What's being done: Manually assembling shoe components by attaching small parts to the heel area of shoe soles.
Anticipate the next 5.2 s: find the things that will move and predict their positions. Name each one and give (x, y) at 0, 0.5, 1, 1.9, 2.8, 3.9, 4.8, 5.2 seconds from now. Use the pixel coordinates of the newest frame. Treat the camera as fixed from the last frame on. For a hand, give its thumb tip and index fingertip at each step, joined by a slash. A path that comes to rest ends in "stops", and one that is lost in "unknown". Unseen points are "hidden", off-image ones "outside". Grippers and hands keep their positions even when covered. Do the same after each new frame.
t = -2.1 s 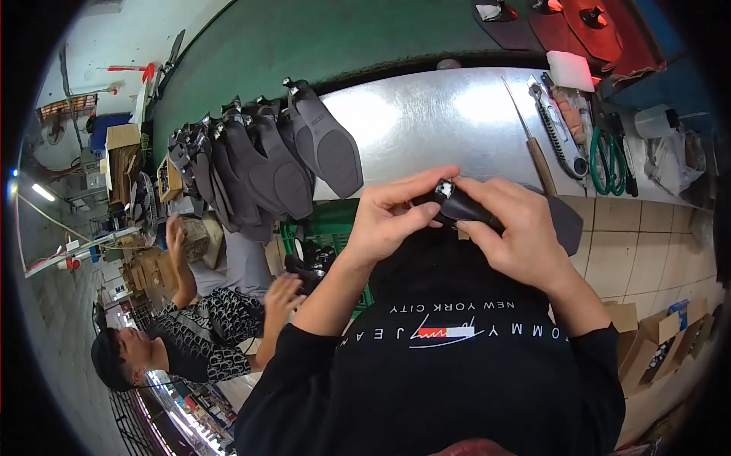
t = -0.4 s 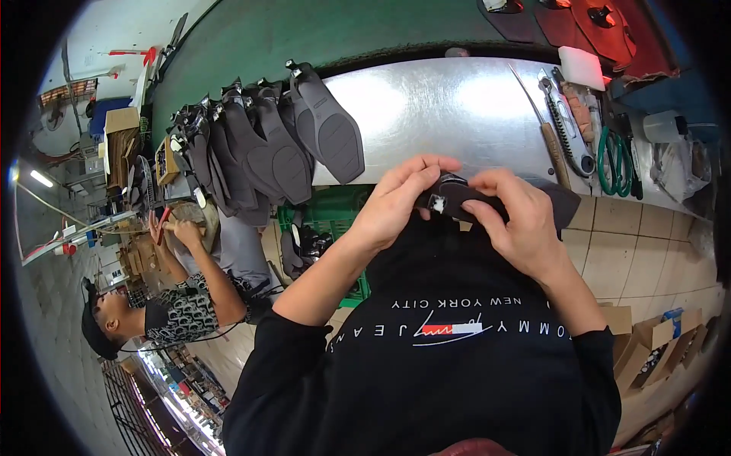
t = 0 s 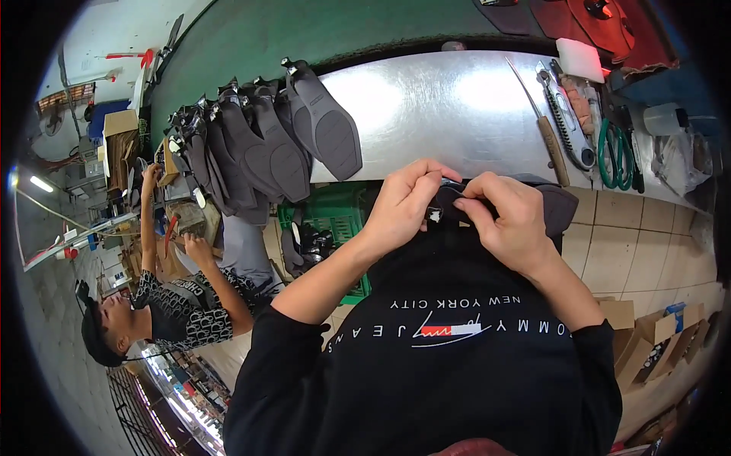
black shoe sole with glossy heel: (485, 205) (486, 202) (424, 109) (469, 97) (488, 115) (322, 133) (315, 134) (315, 134)
black shoe sole with glossy heel: (507, 16) (507, 16) (507, 16) (507, 16) (507, 16) (507, 16) outside (525, 103)
wooden-handled awl: (543, 122) (543, 122) (530, 111) (464, 157) (430, 197) (528, 166) (528, 101) (542, 124)
left hand: (439, 175)/(454, 182) (444, 196)/(448, 188) (365, 149)/(374, 134) (392, 133)/(418, 139) (317, 137)/(391, 146) (316, 77)/(298, 67) outside (484, 82)/(486, 59)
right hand: (465, 201)/(476, 197) (463, 201)/(474, 193) (531, 115)/(532, 92) (470, 172)/(454, 154) (437, 209)/(429, 206) (533, 175)/(529, 182) (532, 119)/(530, 106) (568, 111)/(559, 96)

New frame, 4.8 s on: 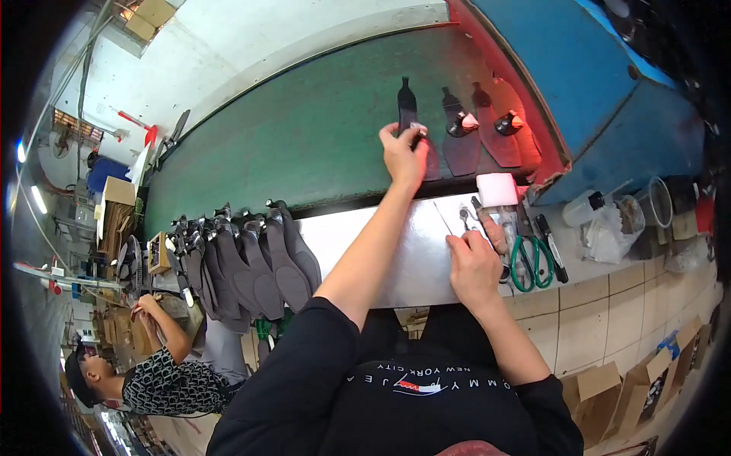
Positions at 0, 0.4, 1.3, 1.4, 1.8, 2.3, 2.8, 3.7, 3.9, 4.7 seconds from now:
black shoe sole with glossy heel: (413, 132) (411, 261) (378, 315) (381, 316) (382, 318) (388, 326) (391, 324) (395, 317) (396, 319) (395, 324)
wooden-handled awl: (452, 236) (455, 258) stops
left hand: (425, 142)/(420, 130) (401, 239)/(405, 220) (355, 310)/(357, 286) (356, 311)/(358, 288) (359, 315)/(362, 290) (362, 327)/(367, 306) (368, 325)/(377, 303) (374, 311)/(382, 287) (374, 310)/(384, 287) (371, 297)/(388, 300)
right hand: (456, 251)/(453, 240) (462, 251)/(460, 238) (399, 333)/(393, 298) (401, 333)/(395, 298) (401, 334)/(393, 301) (400, 340)/(388, 309) (400, 336)/(391, 306) (400, 331)/(394, 319) (397, 333)/(395, 319) (400, 328)/(406, 315)

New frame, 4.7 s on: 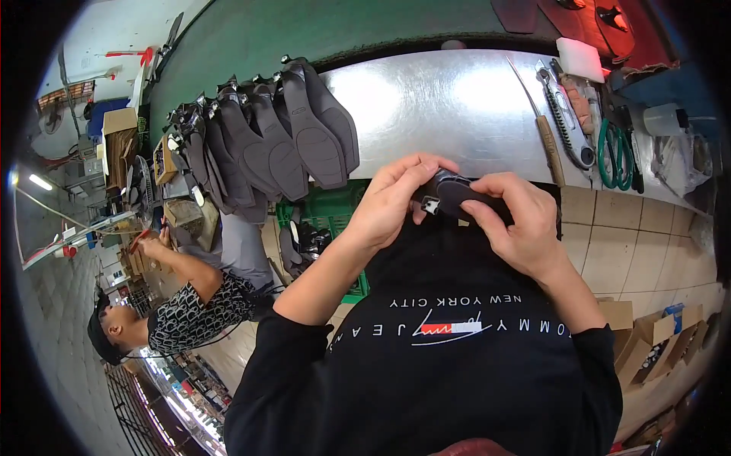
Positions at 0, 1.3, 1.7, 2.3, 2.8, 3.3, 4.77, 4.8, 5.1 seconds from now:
black shoe sole with glossy heel: (471, 199) (472, 216) (459, 168) (423, 97) (451, 110) (456, 145) (350, 68) (355, 60) (288, 157)
wooden-handled awl: (541, 121) (541, 121) (541, 121) (453, 174) (454, 167) (459, 184) (408, 224) (417, 215) (514, 207)
left hand: (432, 161)/(453, 167) (436, 192)/(443, 194) (381, 167)/(389, 161) (376, 140)/(390, 142) (398, 142)/(413, 152) (339, 138)/(407, 153) (345, 108)/(376, 128) (336, 100)/(369, 121) (294, 107)/(268, 119)
right hand: (471, 205)/(484, 187) (465, 206)/(469, 199) (506, 130)/(504, 115) (471, 186)/(449, 147) (457, 181)/(442, 157) (458, 175)/(436, 172) (422, 227)/(427, 224) (426, 223)/(431, 220) (512, 210)/(516, 211)

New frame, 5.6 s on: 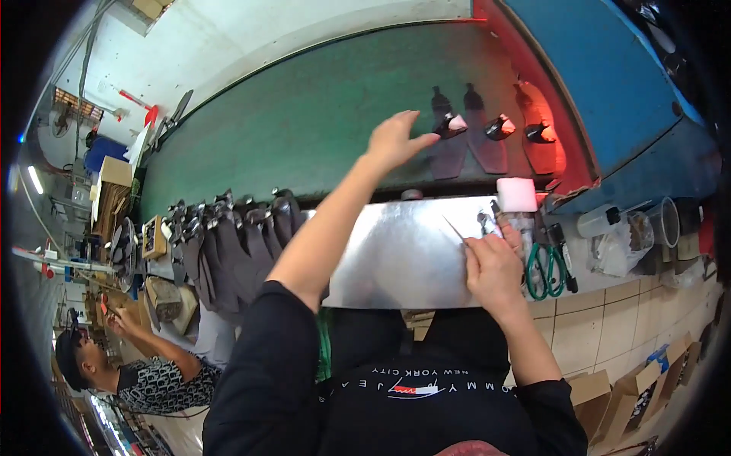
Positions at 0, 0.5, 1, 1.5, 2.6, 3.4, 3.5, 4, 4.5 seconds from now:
black shoe sole with glossy heel: (448, 139) (449, 126) (458, 273) (394, 317) (396, 327) (406, 324) stops
left hand: (432, 137)/(413, 116) (454, 138)/(446, 125) (399, 291)/(408, 267) (357, 307)/(359, 283) (368, 326)/(372, 301) (374, 321)/(391, 292) (375, 320)/(392, 291) (376, 315)/(388, 287) (376, 312)/(389, 284)
right hand: (474, 251)/(473, 244) (468, 251)/(462, 240) (460, 288)/(451, 244) (411, 335)/(410, 304) (415, 339)/(401, 311) (411, 332)/(404, 307) (412, 331)/(405, 308) (404, 340)/(401, 328) (401, 339)/(400, 330)

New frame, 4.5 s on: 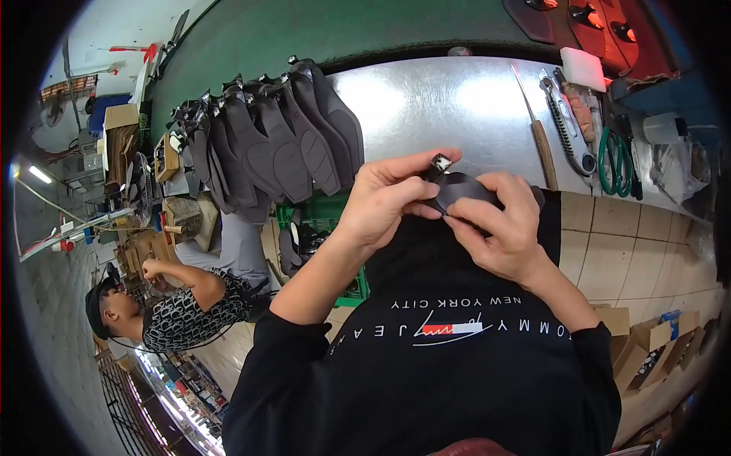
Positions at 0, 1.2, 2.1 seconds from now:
black shoe sole with glossy heel: (471, 194) (477, 186) (450, 97)
wooden-handled awl: (537, 127) (537, 127) (446, 190)
left hand: (428, 180)/(443, 146) (438, 180)/(438, 173) (399, 143)/(416, 145)
right hand: (458, 219)/(460, 205) (461, 193)/(470, 183) (452, 197)/(448, 144)

